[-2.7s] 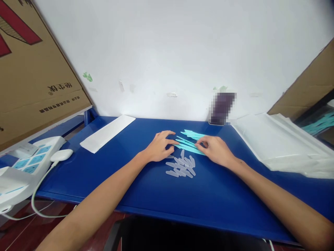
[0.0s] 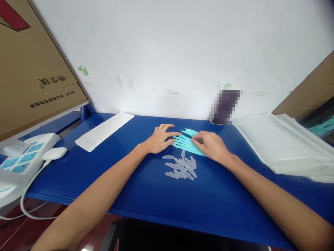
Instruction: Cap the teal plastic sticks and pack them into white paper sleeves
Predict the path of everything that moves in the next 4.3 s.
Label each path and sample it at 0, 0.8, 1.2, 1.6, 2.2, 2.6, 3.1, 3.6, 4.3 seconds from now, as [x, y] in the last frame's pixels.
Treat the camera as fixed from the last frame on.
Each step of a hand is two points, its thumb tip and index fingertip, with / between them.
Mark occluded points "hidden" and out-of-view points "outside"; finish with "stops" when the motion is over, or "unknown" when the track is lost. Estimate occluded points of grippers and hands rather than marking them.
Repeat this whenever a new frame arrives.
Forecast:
left hand: [175, 139]/[182, 135] [177, 139]/[181, 134] [179, 140]/[181, 131] [179, 140]/[183, 134] [178, 140]/[181, 132] [179, 140]/[180, 132] [179, 139]/[180, 132] [179, 139]/[180, 133] [172, 162]/[162, 156]
right hand: [193, 139]/[193, 143] [203, 138]/[203, 140] [201, 135]/[200, 136] [198, 133]/[197, 134] [205, 135]/[203, 136] [203, 135]/[201, 135] [203, 134]/[201, 133] [200, 135]/[202, 138] [197, 141]/[199, 143]

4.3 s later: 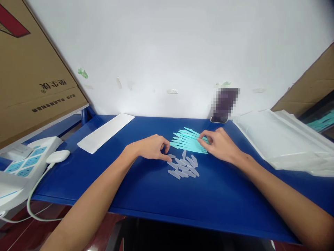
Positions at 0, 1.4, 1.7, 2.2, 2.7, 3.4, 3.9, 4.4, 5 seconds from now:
teal plastic stick: hidden [189, 134] [189, 134] [190, 134] [191, 135] [190, 135] [188, 143] [194, 150] [191, 153]
clear plastic cap: [171, 156] [172, 131] [173, 132] [174, 133] [174, 132] [173, 132] [175, 141] hidden hidden
left hand: [174, 161]/[164, 156] [169, 133]/[170, 131] [172, 135]/[172, 133] [172, 135]/[173, 134] [172, 135]/[173, 133] [171, 133]/[172, 132] [175, 142]/[176, 141] [180, 153]/[184, 152] [178, 150]/[177, 151]
right hand: [198, 139]/[199, 142] [202, 136]/[201, 138] [202, 136]/[200, 138] [203, 135]/[202, 138] [205, 135]/[203, 137] [205, 135]/[203, 137] [197, 141]/[195, 143] [199, 139]/[203, 142] [199, 150]/[201, 152]

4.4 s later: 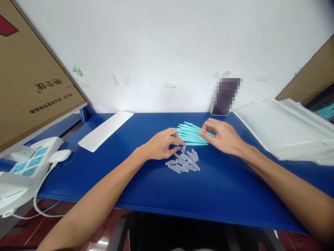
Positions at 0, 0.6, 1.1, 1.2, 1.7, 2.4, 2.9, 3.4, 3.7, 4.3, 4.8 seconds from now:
teal plastic stick: hidden hidden [190, 124] [190, 123] [190, 127] [188, 136] [190, 139] [191, 144] stops
clear plastic cap: [184, 149] [180, 145] [171, 128] [171, 126] [171, 124] [174, 132] [175, 137] [174, 139] stops
clear plastic cap: hidden hidden hidden hidden hidden hidden [178, 156] [179, 156] [175, 129] stops
left hand: [180, 147]/[184, 146] [178, 145]/[177, 145] [169, 128]/[168, 129] [169, 127]/[169, 127] [169, 125]/[169, 125] [174, 133]/[174, 134] [177, 140]/[178, 138] [182, 158]/[179, 159] [175, 135]/[172, 135] [172, 131]/[170, 131] [173, 131]/[172, 131]
right hand: [200, 132]/[204, 135] [200, 143]/[202, 146] [204, 129]/[204, 132] [204, 129]/[206, 132] [205, 130]/[205, 133] [199, 139]/[200, 143] [197, 140]/[201, 143] [203, 144]/[203, 146] [204, 139]/[206, 142] [206, 134]/[205, 137] [207, 133]/[206, 136]

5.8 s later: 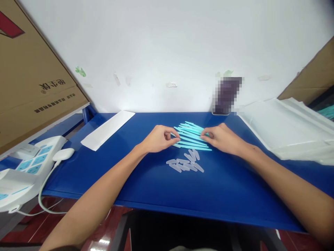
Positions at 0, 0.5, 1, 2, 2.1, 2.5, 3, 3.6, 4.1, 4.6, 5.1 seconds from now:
teal plastic stick: hidden hidden [190, 134] [189, 131] [188, 128] [187, 126] [187, 126] [190, 136] hidden hidden hidden
teal plastic stick: hidden hidden hidden hidden hidden hidden hidden hidden hidden [199, 119] [187, 125]
clear plastic cap: [188, 157] [190, 157] [176, 125] [159, 120] [158, 120] [165, 122] [168, 122] [173, 135] hidden hidden hidden
clear plastic cap: hidden hidden [193, 154] [193, 154] [193, 154] [193, 154] [193, 154] [193, 154] [194, 156] [177, 119] [162, 118]
left hand: [181, 140]/[179, 141] [190, 158]/[190, 158] [173, 124]/[178, 120] [163, 119]/[162, 117] [162, 118]/[162, 116] [165, 118]/[164, 120] [167, 121]/[164, 121] [172, 136]/[173, 134] [193, 156]/[194, 155] [174, 122]/[176, 124] [165, 117]/[165, 119]
right hand: [201, 136]/[202, 139] [202, 139]/[204, 142] [202, 134]/[207, 138] [204, 133]/[207, 136] [204, 132]/[207, 134] [205, 131]/[204, 131] [205, 130]/[205, 132] [203, 133]/[205, 133] [203, 137]/[205, 140] [208, 128]/[211, 132] [201, 133]/[201, 135]

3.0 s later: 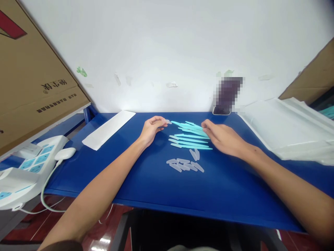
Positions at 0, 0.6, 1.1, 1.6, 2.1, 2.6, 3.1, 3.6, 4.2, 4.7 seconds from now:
teal plastic stick: [187, 126] [190, 136] hidden hidden hidden hidden hidden hidden hidden hidden
teal plastic stick: hidden hidden hidden [199, 119] [187, 125] [189, 125] [189, 126] [189, 133] [190, 138] hidden
clear plastic cap: [168, 122] [173, 135] hidden hidden hidden hidden hidden hidden hidden hidden
clear plastic cap: [193, 154] [193, 154] [194, 156] [177, 119] [163, 118] [167, 121] [172, 123] [177, 130] [175, 135] hidden
clear plastic cap: [197, 154] [197, 154] [197, 154] [197, 154] [197, 154] [197, 154] [197, 154] [197, 154] [205, 156] [197, 157]
left hand: [167, 121]/[165, 121] [172, 135]/[173, 133] [193, 156]/[194, 155] [174, 122]/[176, 124] [165, 117]/[165, 119] [169, 122]/[169, 119] [172, 124]/[174, 124] [176, 131]/[179, 131] [201, 155]/[202, 155] [199, 158]/[193, 155]
right hand: [205, 130]/[205, 132] [203, 133]/[205, 133] [203, 137]/[205, 140] [208, 128]/[211, 132] [201, 133]/[202, 135] [204, 129]/[205, 132] [204, 130]/[204, 132] [200, 135]/[200, 137] [206, 134]/[206, 135] [207, 125]/[207, 130]

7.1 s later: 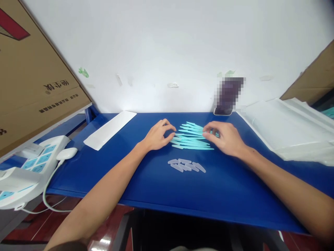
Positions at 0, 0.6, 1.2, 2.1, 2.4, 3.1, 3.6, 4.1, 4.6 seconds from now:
teal plastic stick: hidden [196, 126] [199, 118] [188, 126] [189, 125] [187, 126] [188, 134] hidden hidden
clear plastic cap: hidden hidden [200, 167] [172, 122] [174, 124] [174, 124] [175, 134] hidden hidden
left hand: [175, 133]/[176, 132] [201, 161]/[202, 158] [206, 170]/[203, 169] [173, 119]/[170, 122] [177, 123]/[177, 128] [174, 122]/[172, 133] [172, 129]/[167, 136] [192, 161]/[186, 159] [199, 169]/[195, 167]
right hand: [202, 134]/[203, 134] [207, 131]/[207, 134] [210, 122]/[209, 126] [200, 130]/[196, 127] [201, 130]/[195, 127] [200, 132]/[193, 129] [201, 132]/[197, 133] [203, 134]/[205, 137] [208, 141]/[208, 143]

